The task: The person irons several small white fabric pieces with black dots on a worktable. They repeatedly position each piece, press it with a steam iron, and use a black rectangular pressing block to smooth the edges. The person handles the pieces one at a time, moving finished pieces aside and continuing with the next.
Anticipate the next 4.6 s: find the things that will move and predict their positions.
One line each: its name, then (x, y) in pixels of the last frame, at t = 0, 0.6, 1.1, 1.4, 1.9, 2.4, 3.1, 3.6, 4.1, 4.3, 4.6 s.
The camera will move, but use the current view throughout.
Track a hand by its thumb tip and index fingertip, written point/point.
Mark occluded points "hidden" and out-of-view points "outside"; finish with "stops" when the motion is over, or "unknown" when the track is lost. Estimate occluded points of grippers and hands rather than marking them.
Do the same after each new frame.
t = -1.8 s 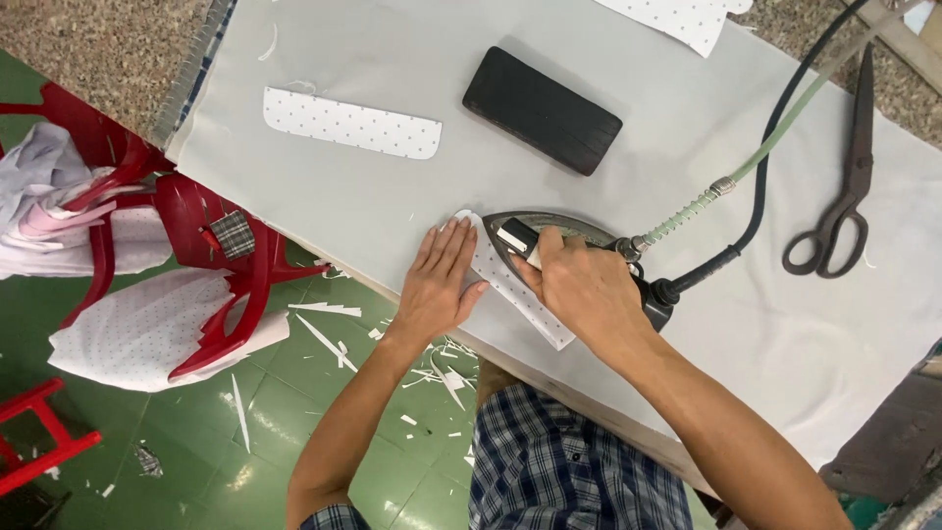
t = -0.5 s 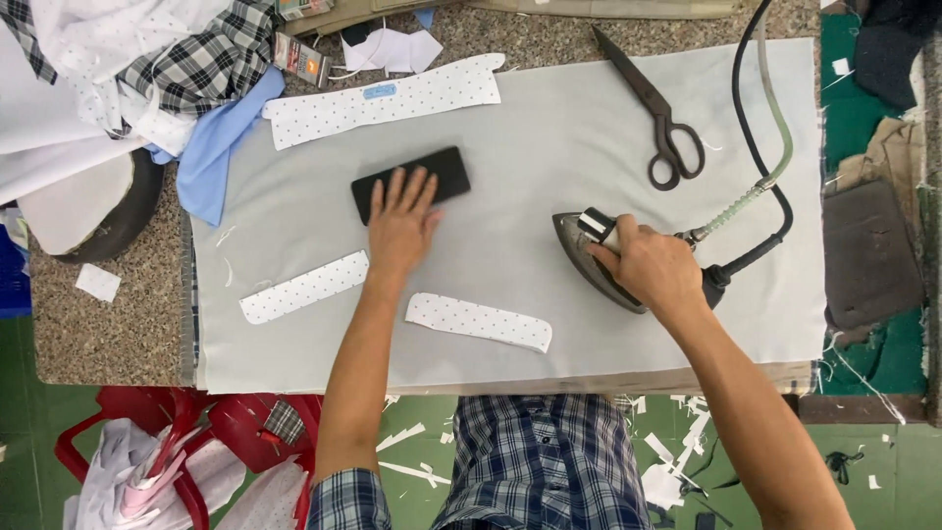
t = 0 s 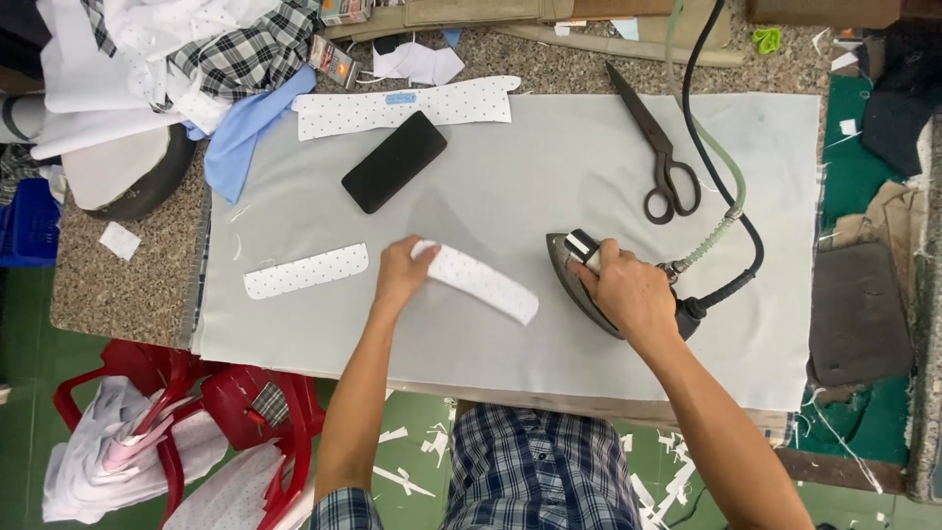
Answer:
steam iron: (615, 286) (606, 254) (536, 209) (538, 211) (506, 198) (506, 200) (492, 188) (473, 179) stops
black rectangular pressing block: (395, 162) (395, 162) (395, 162) (395, 162) (395, 162) (374, 147) (353, 145) stops
white dotted fabric cuff piece: (475, 280) (456, 225) (456, 225) (451, 226) (451, 226) (438, 214) (449, 225) (445, 222) (438, 217) (435, 214) (444, 223)
left hand: (439, 252)/(431, 249) (347, 245)/(353, 232) (419, 219)/(400, 194) (482, 243)/(472, 208) (470, 258)/(459, 221) (372, 169)/(366, 140) (452, 240)/(438, 208) (444, 234)/(433, 208) (422, 226)/(416, 210) (434, 218)/(411, 193) (449, 231)/(417, 202)
right hand: (577, 270)/(611, 270) (576, 225)/(603, 206) (502, 195)/(524, 184) (501, 221)/(522, 202) (478, 207)/(497, 187) (473, 211)/(493, 194) (460, 195)/(486, 176) (446, 191)/(469, 176) (440, 190)/(462, 175) stops

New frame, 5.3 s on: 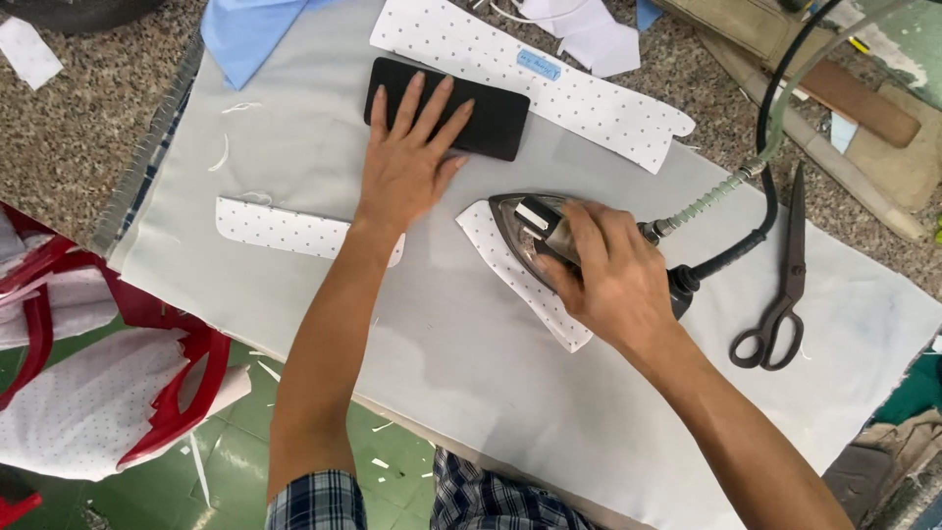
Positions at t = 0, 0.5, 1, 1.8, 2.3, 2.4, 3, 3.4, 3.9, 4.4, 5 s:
steam iron: (578, 253) (575, 258) (559, 242) (559, 257) (565, 256) (570, 256) (583, 245) (580, 253) (624, 320) (691, 469) (685, 433)
black rectangular pressing block: (447, 109) (318, 126) (322, 121) (347, 123) (384, 146) (392, 150) (392, 150) (392, 150) (457, 189) (581, 288) (597, 206)
white dotted fabric cuff piece: (521, 277) (521, 277) (521, 277) (521, 277) (521, 277) (521, 277) (521, 277) (521, 277) (521, 277) (521, 277) (554, 299)
left hand: (467, 153)/(472, 102) (356, 146)/(325, 104) (357, 146)/(324, 94) (374, 146)/(336, 97) (395, 152)/(388, 122) (408, 101)/(411, 77) outside (458, 96)/(446, 10) (479, 225)/(505, 179) (575, 330)/(613, 320) (553, 308)/(575, 279)
right hand: (541, 253)/(571, 207) (545, 253)/(563, 202) (515, 226)/(559, 221) (507, 240)/(553, 236) (509, 244)/(546, 238) (509, 244)/(547, 238) (504, 245)/(547, 240) (509, 246)/(542, 235) (558, 312)/(593, 303) (641, 472)/(676, 457) (678, 497)/(707, 463)

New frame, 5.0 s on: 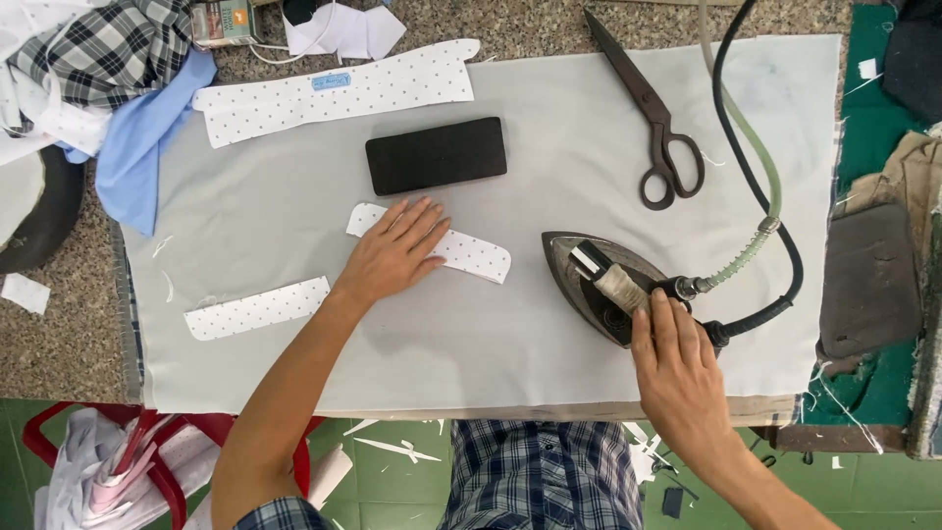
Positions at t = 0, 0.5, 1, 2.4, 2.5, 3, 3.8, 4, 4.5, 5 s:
steam iron: (615, 291) (607, 288) (576, 286) (507, 355) (504, 356) (508, 348) (515, 337) (514, 330) (507, 274) (502, 284)
white dotted fabric cuff piece: (430, 244) (402, 262) (368, 251) (394, 273) (393, 274) (395, 272) (396, 275) (399, 272) (396, 272) (395, 279)
left hand: (449, 252)/(448, 219) (443, 311)/(429, 256) (374, 470)/outside (448, 338)/(474, 292) (449, 335)/(473, 291) (448, 329)/(471, 291) (466, 320)/(471, 271) (464, 322)/(469, 276) (463, 322)/(463, 280) (473, 321)/(464, 285)
right hand: (645, 351)/(640, 306) (589, 289)/(617, 258) (572, 256)/(613, 261) (491, 340)/(528, 337) (484, 341)/(521, 342) (482, 334)/(517, 337) (486, 320)/(521, 324) (488, 313)/(522, 315) (473, 254)/(510, 258) (502, 306)/(517, 254)

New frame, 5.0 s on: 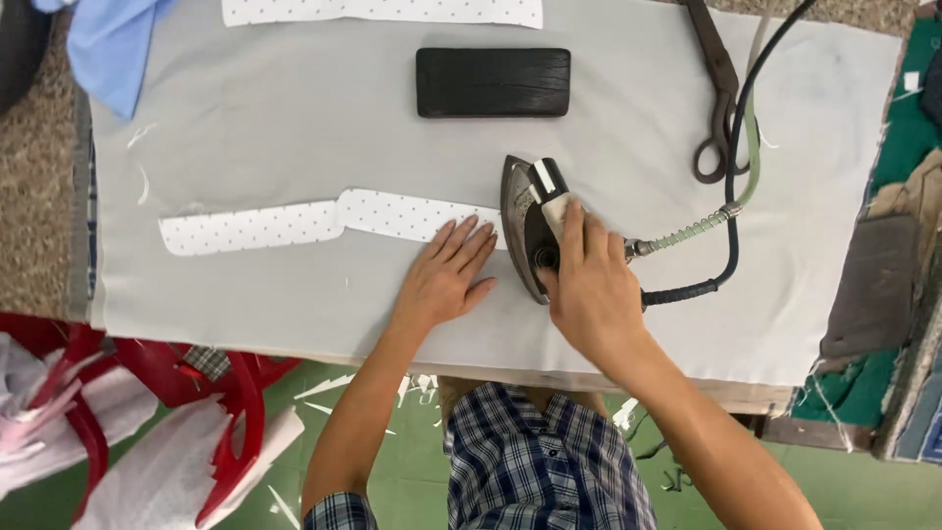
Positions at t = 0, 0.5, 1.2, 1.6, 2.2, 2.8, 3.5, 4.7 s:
steam iron: (553, 236) (536, 224) (540, 232) (526, 224) (507, 220) (532, 212) (522, 205) (646, 297)
black rectangular pressing block: (493, 82) (493, 82) (493, 82) (493, 82) (493, 82) (498, 79) (320, 106) (476, 210)
white dotted fabric cuff piece: (422, 219) (413, 218) (422, 220) (417, 220) (405, 221) (444, 198) stops
left hand: (499, 279)/(498, 237) (451, 262)/(433, 230) (429, 244)/(407, 198) (405, 244)/(379, 200) (391, 241)/(368, 199) (505, 131)/(526, 67) (347, 137)/(338, 89) (487, 240)/(515, 204)
right hand: (549, 260)/(577, 204) (493, 211)/(536, 208) (504, 225)/(519, 189) (497, 213)/(536, 200) (469, 222)/(503, 202) (461, 228)/(500, 208) (455, 217)/(488, 203) (602, 308)/(639, 293)

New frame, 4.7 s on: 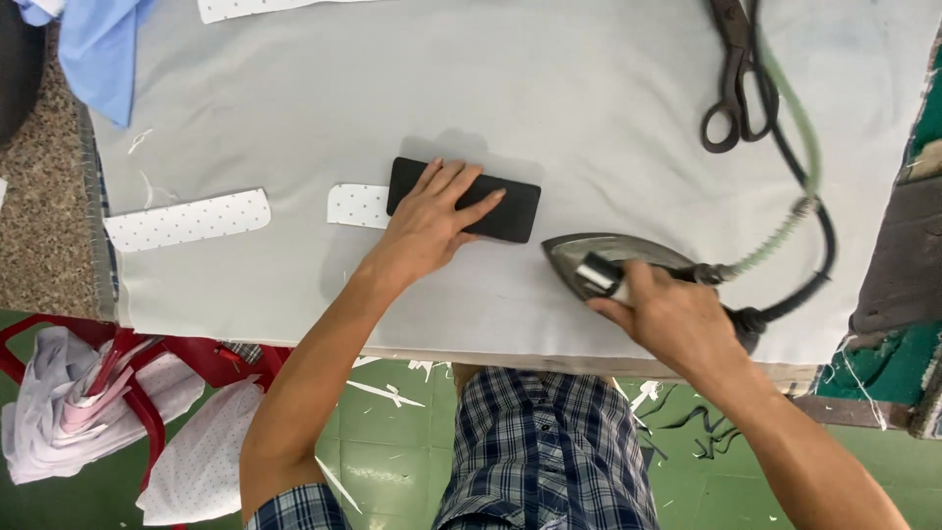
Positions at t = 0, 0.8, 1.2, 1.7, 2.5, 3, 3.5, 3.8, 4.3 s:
steam iron: (640, 286) (672, 242) (614, 186) (616, 162) (573, 318) (521, 341) (530, 341) (537, 334) (542, 336)
black rectangular pressing block: (464, 200) (494, 220) (368, 74) (323, 34) stops
white dotted fabric cuff piece: (386, 208) (386, 208) (386, 208) (428, 205) (431, 226) (433, 227) (437, 224) (435, 222) (428, 223)
left hand: (475, 231)/(500, 194) (504, 251)/(530, 222) (415, 116)/(424, 77) (514, 283)/(507, 229) (469, 290)/(497, 239) (470, 278)/(501, 245) stops
right hand: (593, 299)/(634, 280) (650, 234)/(692, 207) (586, 178)/(625, 149) (584, 140)/(617, 111) (575, 298)/(610, 298) (504, 315)/(530, 330) (507, 314)/(540, 325) (512, 306)/(542, 318) (515, 305)/(543, 320)

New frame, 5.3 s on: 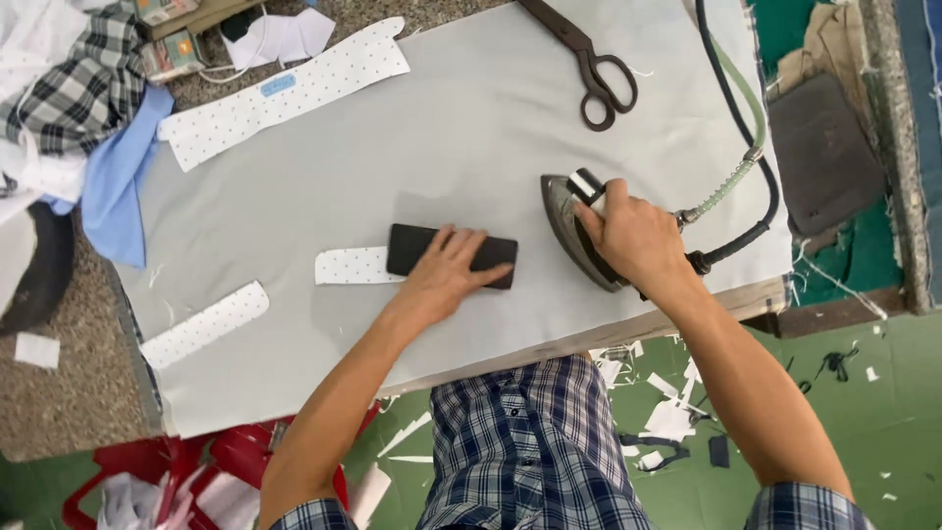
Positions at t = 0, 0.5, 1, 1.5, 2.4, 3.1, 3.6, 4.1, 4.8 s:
steam iron: (603, 233) (611, 221) (612, 220) (613, 222) (537, 273) (521, 272) (505, 239) (499, 240) (453, 261)
black rectangular pressing block: (452, 256) (333, 171) (333, 171) (333, 171) (333, 171) (333, 171) (333, 171) (348, 184) (374, 134)
white dotted fabric cuff piece: (377, 266) (394, 265) (457, 276) (433, 290) (439, 288) (431, 287) (429, 290) (423, 295) (423, 295)
left hand: (475, 280)/(502, 262) (445, 270)/(437, 246) (479, 363)/(474, 323) (494, 297)/(489, 262) (477, 295)/(484, 246) (462, 285)/(469, 240) (452, 283)/(452, 244) (361, 206)/(336, 167) (375, 155)/(365, 107)
right hand: (578, 208)/(614, 211) (586, 191)/(621, 195) (587, 193)/(623, 194) (624, 266)/(635, 218) (523, 266)/(560, 249) (497, 267)/(529, 251) (470, 229)/(503, 218) (455, 225)/(491, 218) (455, 226)/(473, 253)

